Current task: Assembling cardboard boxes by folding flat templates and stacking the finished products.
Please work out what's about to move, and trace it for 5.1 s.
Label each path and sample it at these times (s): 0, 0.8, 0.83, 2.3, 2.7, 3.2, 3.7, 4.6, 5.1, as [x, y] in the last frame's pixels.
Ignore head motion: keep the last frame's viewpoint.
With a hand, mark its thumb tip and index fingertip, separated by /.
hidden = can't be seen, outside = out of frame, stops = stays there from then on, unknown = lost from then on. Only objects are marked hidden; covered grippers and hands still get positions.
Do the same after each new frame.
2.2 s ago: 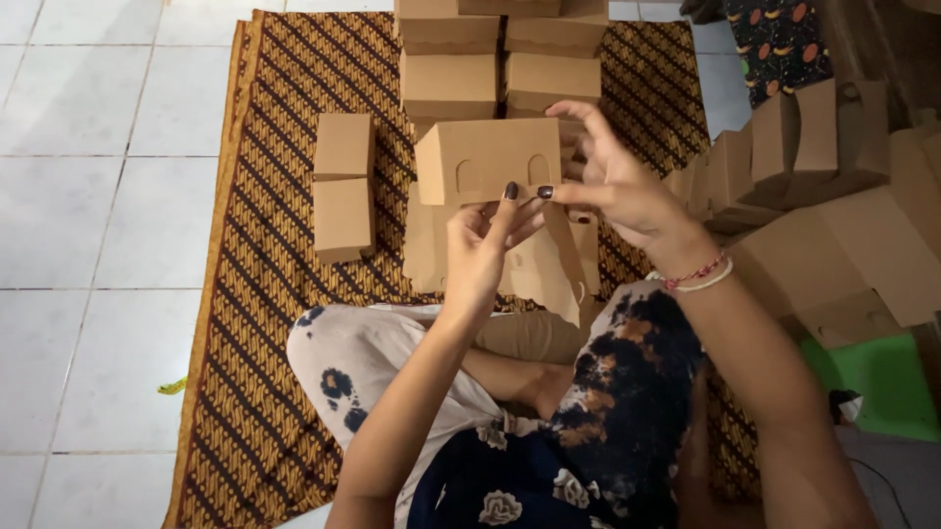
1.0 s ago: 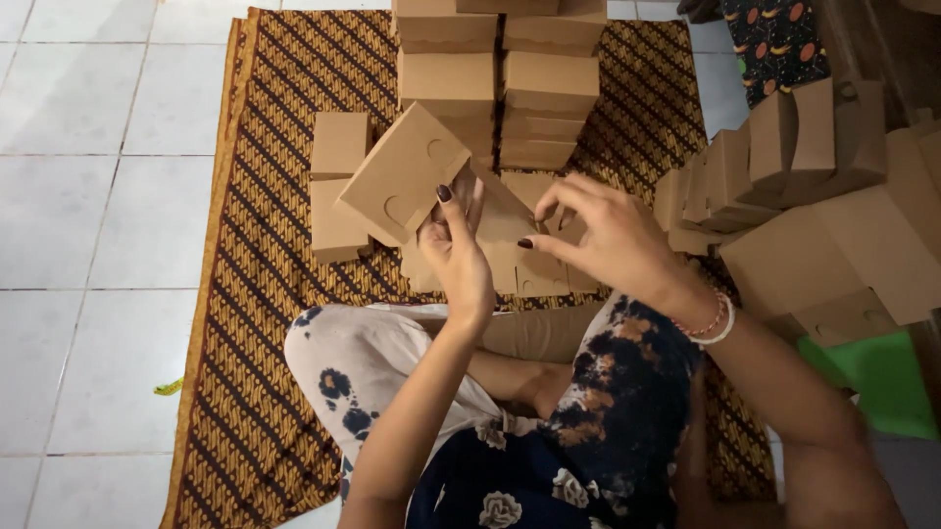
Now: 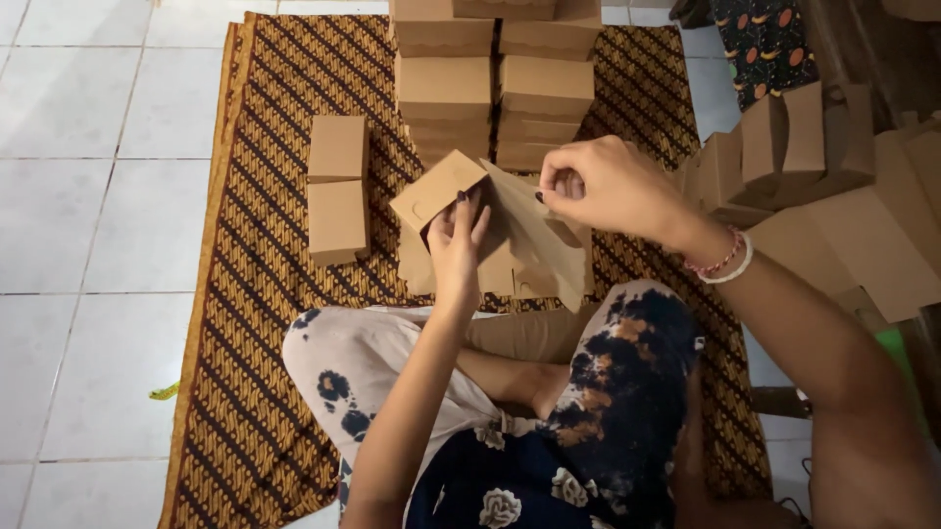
brown cardboard box: [493, 213] [504, 224] [504, 224] [494, 239] [492, 239] [496, 233] [495, 233] [517, 209] [501, 205]
left hand: [466, 198]/[455, 193] [567, 248]/[570, 247] [567, 247]/[572, 248] [539, 218]/[548, 215] [537, 214]/[541, 208] [542, 216]/[537, 204] [540, 217]/[538, 207] [465, 205]/[478, 196] [427, 207]/[434, 201]
right hand: [552, 191]/[555, 193] [557, 190]/[568, 197] [558, 189]/[569, 197] [559, 197]/[566, 194] [553, 195]/[562, 194] [550, 193]/[565, 189] [550, 196]/[568, 192] [685, 160]/[680, 116] [579, 197]/[582, 147]

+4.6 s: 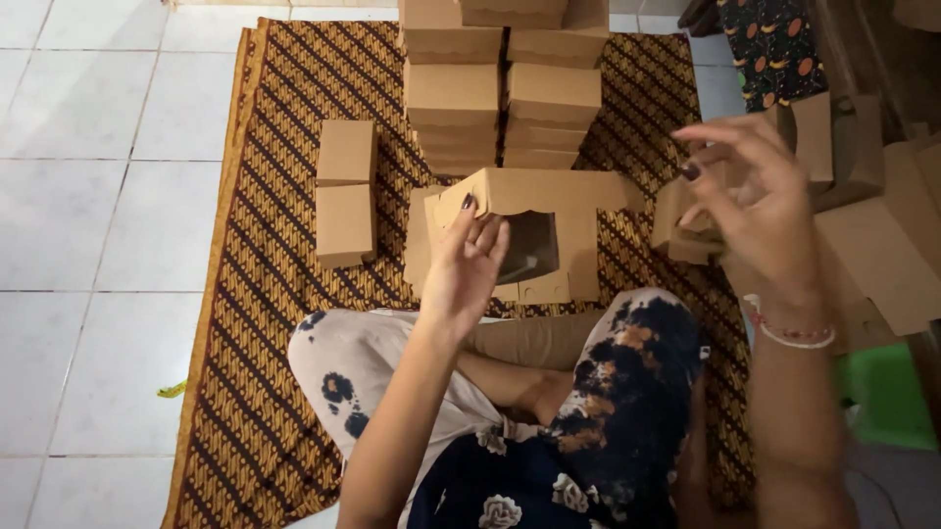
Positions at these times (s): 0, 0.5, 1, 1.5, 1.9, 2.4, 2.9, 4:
brown cardboard box: [518, 217] [501, 212] [508, 232] [504, 256] [502, 257] [516, 251] [517, 245] [505, 242]
left hand: [466, 212]/[479, 204] [428, 213]/[435, 207] [409, 214]/[421, 214] [408, 232]/[414, 223] [404, 234]/[414, 225] [530, 253]/[533, 246] [531, 253]/[528, 243] [539, 254]/[534, 236]
right hand: [684, 173]/[679, 130] [579, 207]/[583, 157] [580, 181]/[585, 185] [595, 211]/[594, 219] [600, 218]/[600, 218] [586, 230]/[577, 228] [581, 227]/[579, 227] [565, 234]/[566, 231]

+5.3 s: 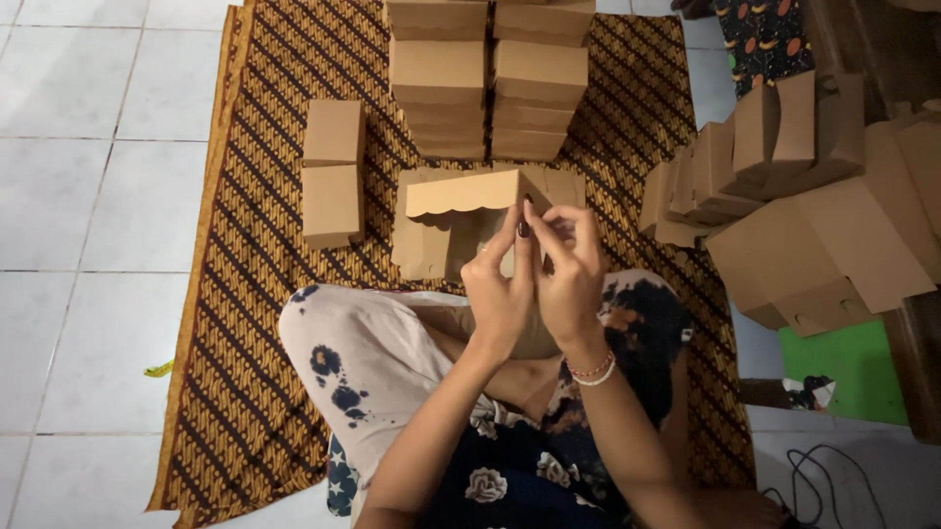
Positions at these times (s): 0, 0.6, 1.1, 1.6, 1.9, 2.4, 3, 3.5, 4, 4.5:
brown cardboard box: [478, 220] [516, 215] [536, 204] [525, 214] [529, 222] [520, 229] [518, 232] [501, 241] [488, 233] [491, 233]
left hand: [524, 230]/[519, 203] [535, 238]/[538, 208] [407, 234]/[393, 202] [445, 275]/[458, 261] [431, 282]/[470, 260] [412, 253]/[450, 233] [421, 246]/[458, 229] [427, 229]/[467, 229] [414, 218]/[458, 218] [430, 233]/[448, 220]
right hand: [526, 225]/[524, 208] [572, 203]/[599, 154] [625, 173]/[652, 171] [592, 188]/[631, 178] [623, 177]/[622, 151] [617, 202]/[618, 152] [617, 228]/[619, 189] [578, 244]/[570, 209] [577, 242]/[551, 214] [533, 282]/[543, 227]

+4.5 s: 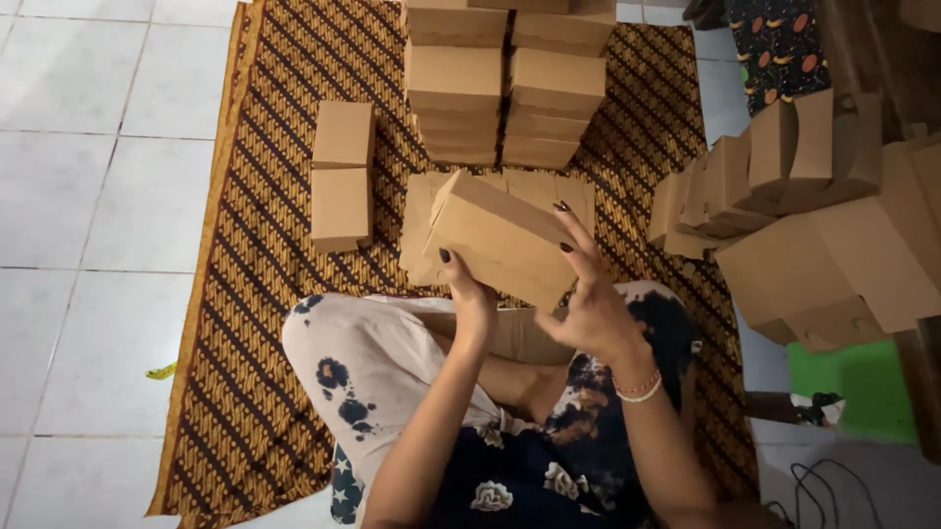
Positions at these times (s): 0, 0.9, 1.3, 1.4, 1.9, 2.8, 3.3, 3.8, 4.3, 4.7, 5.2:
brown cardboard box: [503, 242] [499, 253] [535, 270] [557, 234] outside outside outside outside stops
left hand: [442, 240]/[458, 227] [458, 282]/[438, 234] [493, 333]/[473, 281] [496, 341]/[485, 294] [504, 334]/[489, 329] stops
right hand: [543, 292]/[558, 239] [563, 319]/[559, 268] [570, 302]/[575, 267] [604, 262]/[610, 232] outside outside outside outside outside outside outside

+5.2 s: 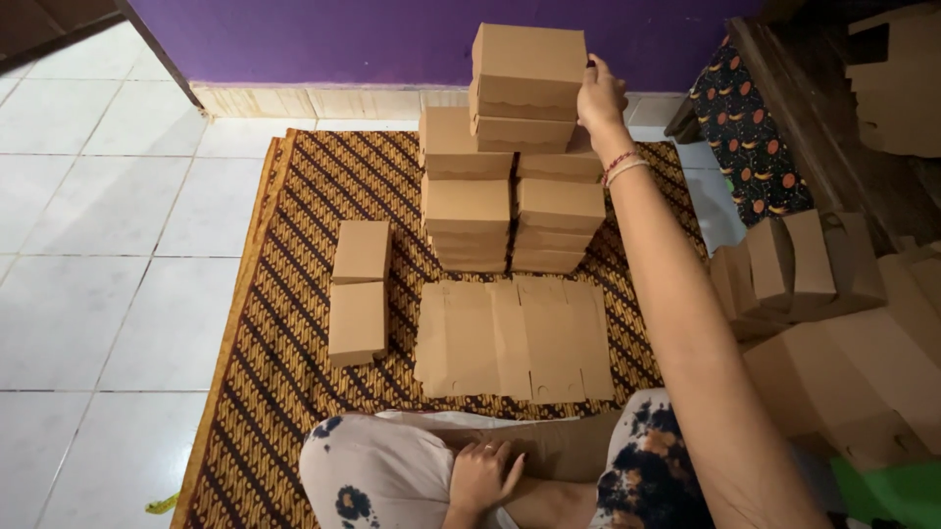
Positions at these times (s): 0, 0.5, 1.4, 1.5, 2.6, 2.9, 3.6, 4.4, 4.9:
brown cardboard box template: [513, 341] [513, 341] [506, 328] [508, 330] [529, 336] [570, 349] [505, 428] [516, 476] [517, 465]
left hand: [520, 456]/[507, 446] [518, 455]/[507, 446] [509, 462]/[504, 452] [508, 462]/[503, 452] [514, 454]/[506, 445] [570, 455]/[528, 389] [487, 480]/[498, 449] [447, 495]/[410, 437] [477, 482]/outside
right hand: [594, 67]/[590, 57] [615, 109]/[623, 74] [584, 355]/[607, 347] [581, 359]/[613, 350] [621, 377]/[621, 357] [642, 459]/[643, 432] [607, 458]/[583, 416] [605, 453]/[590, 456] [590, 485]/[574, 480]

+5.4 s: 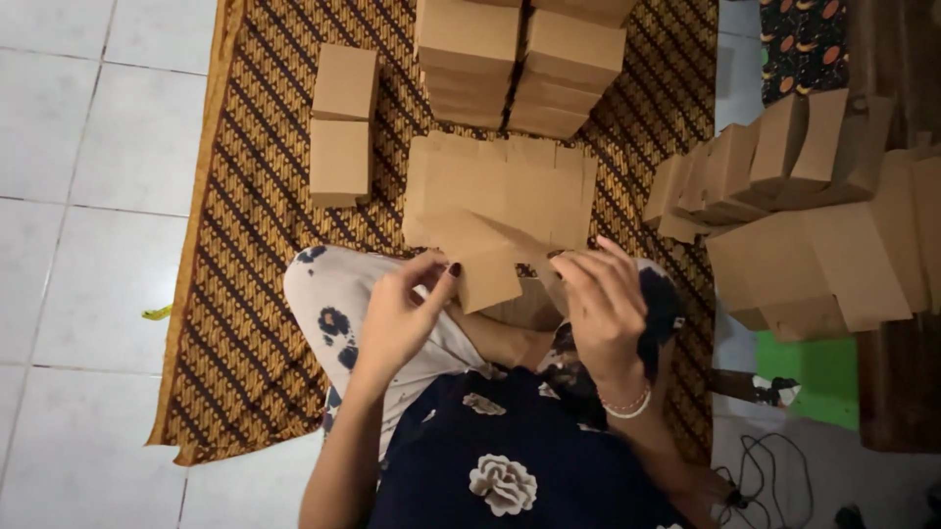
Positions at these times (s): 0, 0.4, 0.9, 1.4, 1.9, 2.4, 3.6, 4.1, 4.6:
brown cardboard box template: [493, 257] [479, 240] [473, 240] [474, 244] [466, 246] [457, 237] [458, 231] [458, 228] [519, 225]
left hand: [457, 272]/[456, 270] [470, 279]/[476, 258] [480, 282]/[487, 258] [491, 279]/[496, 259] [495, 275]/[498, 260] [487, 272]/[486, 249] [502, 270]/[493, 238] [522, 282]/[519, 244] [417, 226]/[449, 218]
right hand: [563, 258]/[553, 257] [553, 247]/[552, 248] [525, 254]/[530, 260] [526, 253]/[527, 257] [517, 253]/[516, 255] [515, 257]/[514, 258] [502, 253]/[499, 260] [538, 244]/[539, 251] [627, 243]/[632, 246]

